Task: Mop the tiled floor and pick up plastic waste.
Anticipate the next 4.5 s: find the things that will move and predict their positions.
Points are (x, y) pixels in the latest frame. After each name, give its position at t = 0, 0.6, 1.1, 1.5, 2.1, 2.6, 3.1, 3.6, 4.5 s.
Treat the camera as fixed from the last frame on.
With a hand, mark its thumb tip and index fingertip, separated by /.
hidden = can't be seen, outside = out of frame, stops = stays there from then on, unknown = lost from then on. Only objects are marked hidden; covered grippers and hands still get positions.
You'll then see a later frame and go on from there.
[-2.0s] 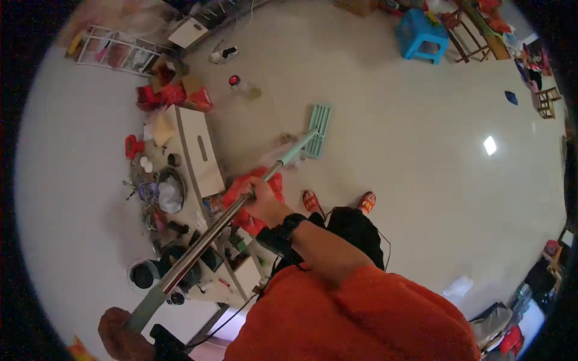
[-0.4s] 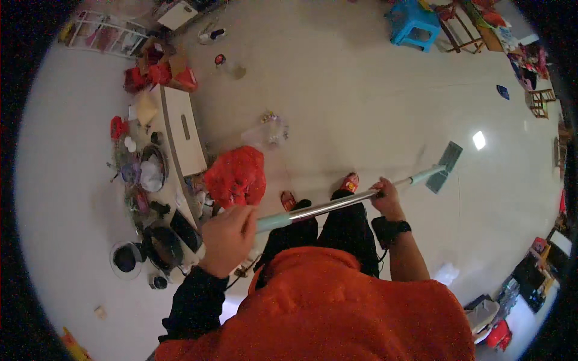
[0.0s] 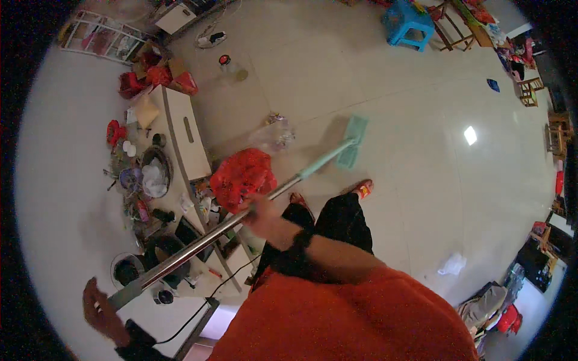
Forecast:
mint green flat mop with metal pole: (278, 191) (327, 189) (406, 195) (349, 213) (243, 276) (240, 265) (297, 218) (409, 163) outside
left hand: (95, 290)/(92, 279) (161, 257)/(160, 253) (341, 231)/(340, 225) (130, 344)/(121, 331) outside outside/(114, 357) (114, 339)/(106, 325) (341, 174)/(341, 169) (107, 11)/(99, 9)
right hand: (248, 197)/(251, 199) (296, 193)/(293, 193) (406, 181)/(406, 184) (312, 212)/(311, 218) (219, 283)/(217, 286) (217, 271)/(216, 274) (257, 233)/(256, 233) (401, 157)/(398, 161) (264, 18)/(263, 20)

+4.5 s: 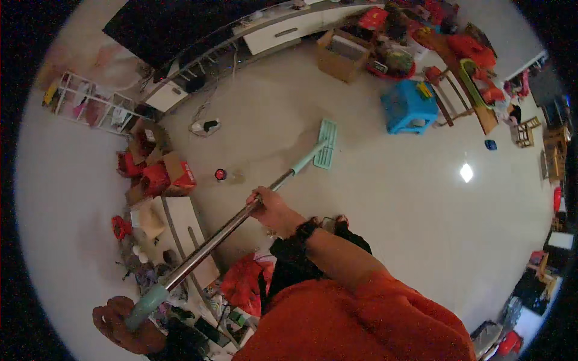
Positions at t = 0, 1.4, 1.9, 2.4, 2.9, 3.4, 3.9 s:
mint green flat mop with metal pole: (275, 186) (256, 79) (178, 92) (158, 93) (200, 52) (295, 39) (359, 129)
left hand: (119, 319)/(99, 302) (168, 50)/(172, 50) (60, 146)/(61, 145) (86, 102)/(87, 104) (114, 30)/(116, 31) outside (294, 53)/(298, 49)
right hand: (256, 188)/(256, 193) (296, 105)/(296, 106) (178, 117)/(178, 119) (173, 100)/(173, 102) (209, 67)/(209, 68) (308, 73)/(307, 76) (365, 152)/(365, 154)

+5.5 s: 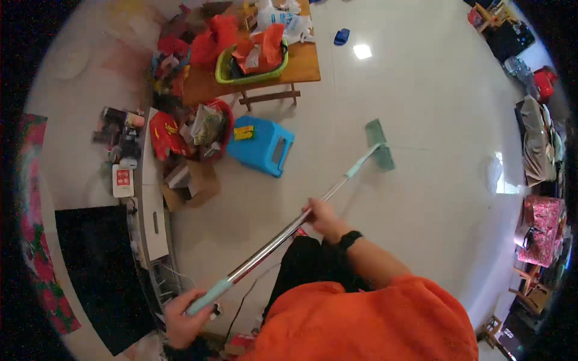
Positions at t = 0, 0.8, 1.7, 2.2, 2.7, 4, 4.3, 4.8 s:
mint green flat mop with metal pole: (302, 218) (265, 173) (392, 76) (439, 148) (471, 131) (507, 90) (516, 161) (518, 137)
left hand: (209, 309)/(201, 296) (149, 278)/(143, 269) (357, 70)/(358, 62) (432, 75)/(436, 69) (500, 72)/(496, 72) (511, 34)/(515, 40) (537, 111)/(542, 124) (543, 93)/(546, 99)
right hand: (313, 199)/(309, 204) (246, 191)/(244, 193) (396, 86)/(395, 89) (426, 171)/(428, 176) (440, 159)/(439, 161) (488, 116)/(488, 117) (491, 185)/(490, 186) (487, 147)/(487, 148)

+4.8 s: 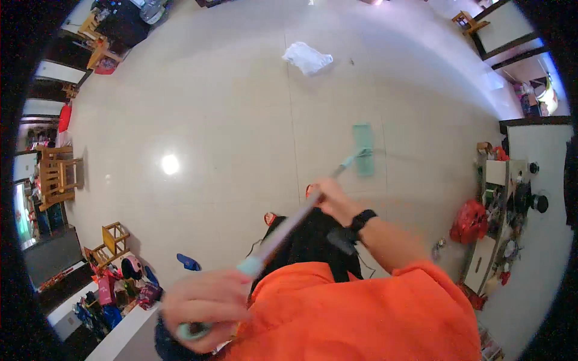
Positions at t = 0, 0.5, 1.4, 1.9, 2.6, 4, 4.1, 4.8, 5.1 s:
mint green flat mop with metal pole: (309, 205) (186, 233) (426, 91) (376, 82) (200, 129) (400, 87) (358, 74) (180, 131) (297, 28)
left hand: (236, 330)/(247, 322) outside (448, 114)/(462, 104) (388, 79)/(400, 66) (90, 221)/(94, 222) (447, 35)/(448, 37) outside/(361, 0) (79, 329)/(73, 314) unknown
right hand: (308, 189)/(311, 191) (192, 207)/(196, 211) (414, 95)/(416, 98) (363, 99)/(364, 102) (196, 147)/(201, 150) (381, 110)/(383, 114) (332, 100)/(335, 104) (189, 141)/(194, 143) (281, 60)/(285, 66)

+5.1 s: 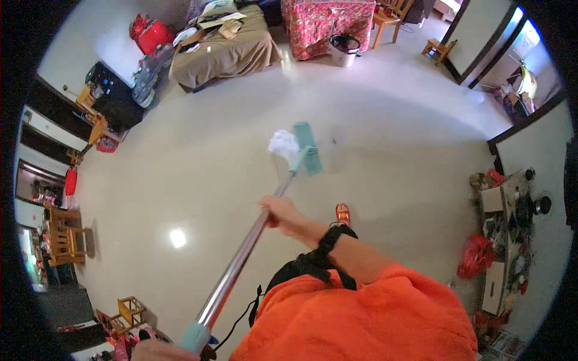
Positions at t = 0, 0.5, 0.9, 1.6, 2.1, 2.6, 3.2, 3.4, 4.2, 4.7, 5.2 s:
mint green flat mop with metal pole: (260, 224) (411, 127) (372, 120) (199, 196) (220, 189) (370, 133) (384, 125) (335, 128) (248, 166) (401, 120) (435, 130)
white plastic bag: (284, 144) (284, 144) (284, 144) (209, 182) (180, 211) stops
left hand: outside (426, 142)/(433, 129) (380, 108)/(388, 95) (162, 216)/(167, 227) (165, 279)/(160, 274) (373, 141)/(380, 135) (411, 108)/(419, 105) (338, 91)/(347, 90) (194, 214)/(190, 220) (434, 110)/(438, 104) (473, 143)/(473, 136)
right hand: (263, 203)/(267, 208) (404, 133)/(406, 137) (367, 133)/(370, 135) (205, 210)/(208, 214) (227, 200)/(233, 204) (358, 152)/(361, 155) (375, 143)/(378, 145) (329, 154)/(331, 156) (240, 190)/(246, 195) (387, 139)/(389, 141) (420, 142)/(422, 145)

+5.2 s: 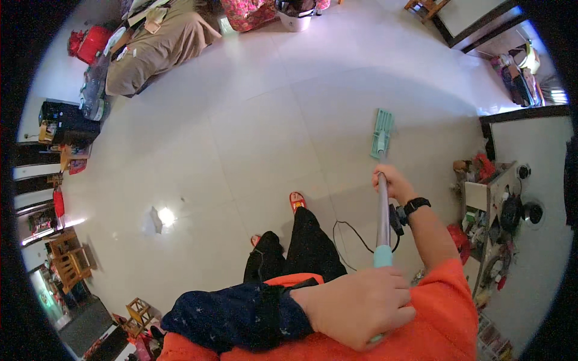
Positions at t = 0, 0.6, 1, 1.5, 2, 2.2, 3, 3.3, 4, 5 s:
mint green flat mop with metal pole: (383, 191) (227, 258) (180, 286) (259, 257) (445, 144) (451, 132) (392, 161) (319, 167) (168, 163) (259, 54)
left hand: (377, 333)/(390, 317) outside outside outside (511, 241)/(512, 226) (527, 208)/(525, 196) (487, 306)/(496, 279) outside/(412, 342) (85, 194)/(87, 185) (196, 65)/(228, 24)
right hand: (374, 168)/(376, 171) (247, 215)/(252, 216) (187, 251)/(193, 252) (264, 203)/(269, 207) (412, 131)/(416, 134) (421, 128)/(425, 130) (371, 156)/(374, 159) (319, 146)/(321, 151) (196, 175)/(201, 172) (272, 76)/(278, 76)

